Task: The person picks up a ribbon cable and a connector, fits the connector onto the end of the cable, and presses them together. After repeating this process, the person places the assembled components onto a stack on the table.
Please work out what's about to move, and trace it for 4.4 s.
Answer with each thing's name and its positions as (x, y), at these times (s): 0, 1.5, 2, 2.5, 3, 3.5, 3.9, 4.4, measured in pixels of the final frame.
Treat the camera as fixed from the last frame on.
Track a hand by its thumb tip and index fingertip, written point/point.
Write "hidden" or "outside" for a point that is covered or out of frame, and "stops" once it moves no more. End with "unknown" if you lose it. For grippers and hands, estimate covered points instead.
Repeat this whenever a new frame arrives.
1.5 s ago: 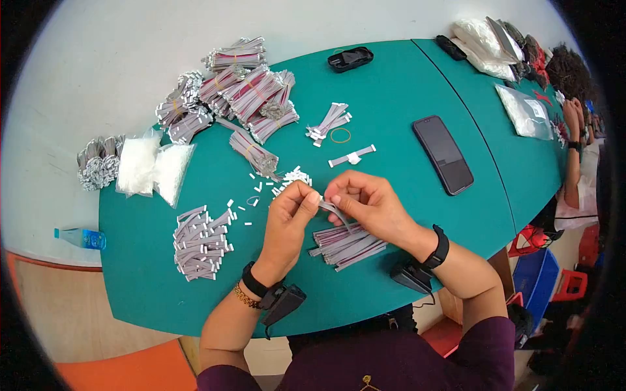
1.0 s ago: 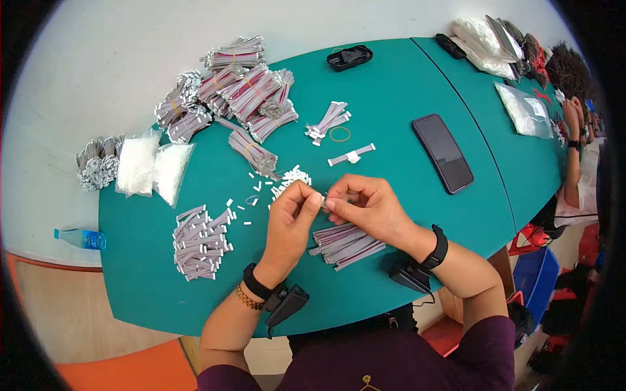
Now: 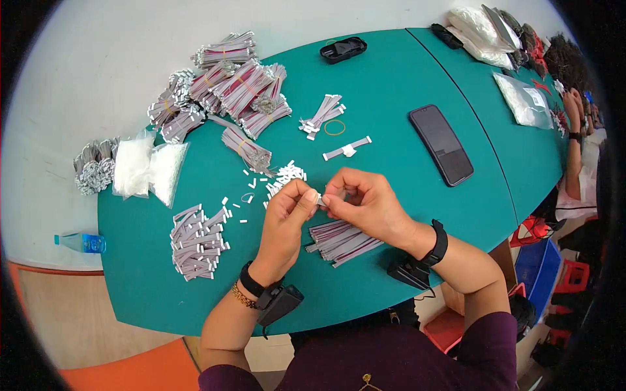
grey ribbon cable: (327, 203) (331, 205) (336, 213) (337, 215) (330, 211) (319, 197) (321, 198) (315, 202)
right hand: (327, 200)/(329, 200) (327, 190)/(328, 194) (325, 196)/(330, 202) (325, 197)/(331, 202) (326, 202)/(331, 198) (321, 197)/(323, 209) (320, 201)/(326, 213) (318, 204)/(329, 218)

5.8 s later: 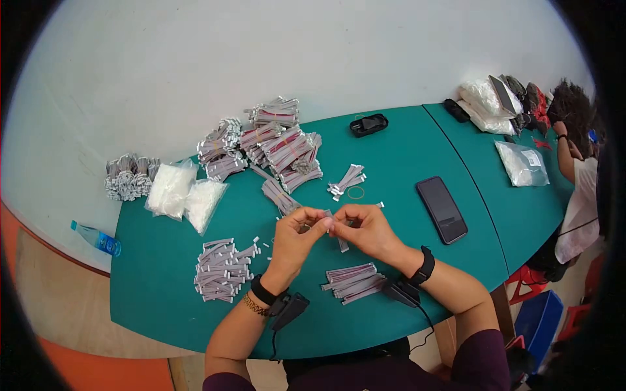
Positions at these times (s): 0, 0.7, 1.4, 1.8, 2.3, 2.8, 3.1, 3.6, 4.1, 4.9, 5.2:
grey ribbon cable: (338, 235) (337, 242) (336, 240) (337, 238) (333, 225) (334, 225) (336, 222) (336, 226) (335, 225) (339, 221) (340, 220)
left hand: (329, 220)/(328, 216) (327, 225)/(328, 224) (324, 226)/(326, 224) (326, 225)/(327, 225) (326, 227)/(328, 224) (324, 226)/(324, 229) (329, 228)/(330, 225) (328, 229)/(328, 225) (326, 228)/(326, 223) (310, 236)/(308, 232) (320, 230)/(318, 226)

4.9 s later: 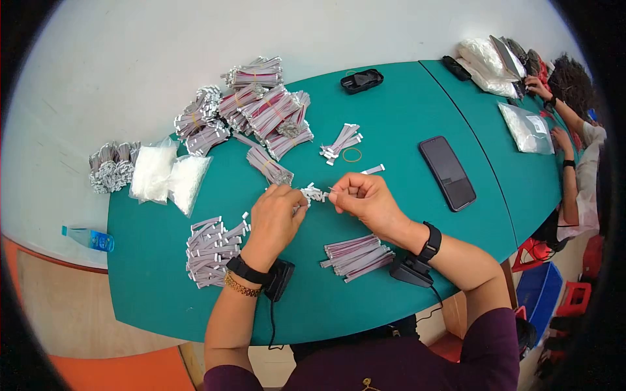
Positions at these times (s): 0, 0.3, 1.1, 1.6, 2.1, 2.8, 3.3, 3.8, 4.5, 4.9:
grey ribbon cable: (335, 191) (336, 188) (335, 193) (332, 198) (332, 201) (333, 200) (334, 200) (334, 198) (336, 201) (334, 204)
left hand: (303, 208)/(300, 204) (314, 201)/(311, 197) (316, 200)/(321, 191) (315, 200)/(321, 188) (314, 202)/(324, 193) unknown
right hand: (330, 195)/(333, 198) (333, 194)/(334, 196) (331, 198)/(333, 201) (331, 204)/(333, 204) (331, 205)/(333, 206) (332, 204)/(339, 208) (331, 205)/(341, 209) (332, 204)/(341, 208) (330, 205)/(337, 212) (329, 209)/(336, 220)

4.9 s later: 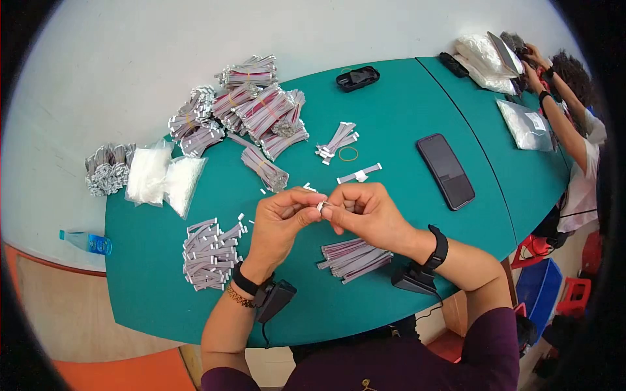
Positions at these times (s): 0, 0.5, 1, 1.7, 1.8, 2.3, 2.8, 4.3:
left hand: (318, 212)/(320, 198) (318, 211)/(321, 198) (317, 205)/(318, 195) (316, 204)/(317, 195) (316, 203)/(318, 193) (317, 203)/(317, 194) (319, 202)/(318, 197) (313, 199)/(314, 213)
right hand: (325, 211)/(332, 222) (325, 210)/(328, 220) (328, 200)/(327, 213) (327, 204)/(328, 208) (328, 203)/(328, 208) (329, 200)/(326, 206) (328, 202)/(329, 206) (327, 205)/(329, 212)

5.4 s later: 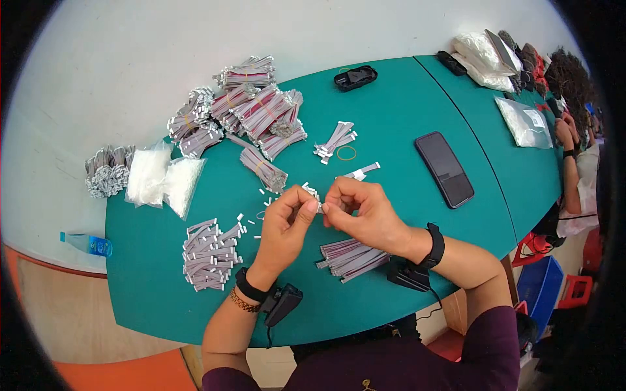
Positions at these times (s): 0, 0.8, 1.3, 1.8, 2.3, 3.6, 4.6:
grey ribbon cable: (325, 210) (326, 212) (326, 215) (326, 212) (341, 227) stops

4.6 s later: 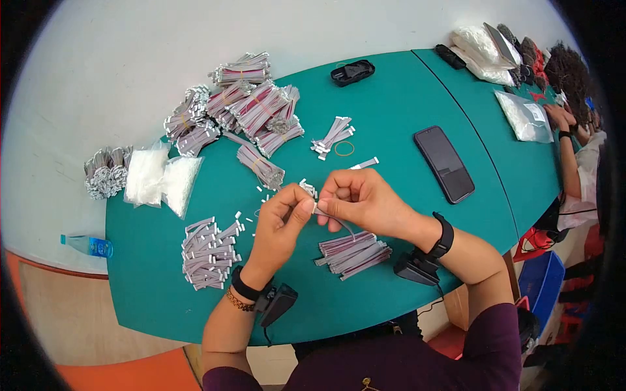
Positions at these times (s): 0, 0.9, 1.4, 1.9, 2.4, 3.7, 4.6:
grey ribbon cable: (337, 220) (330, 216) (323, 208) stops

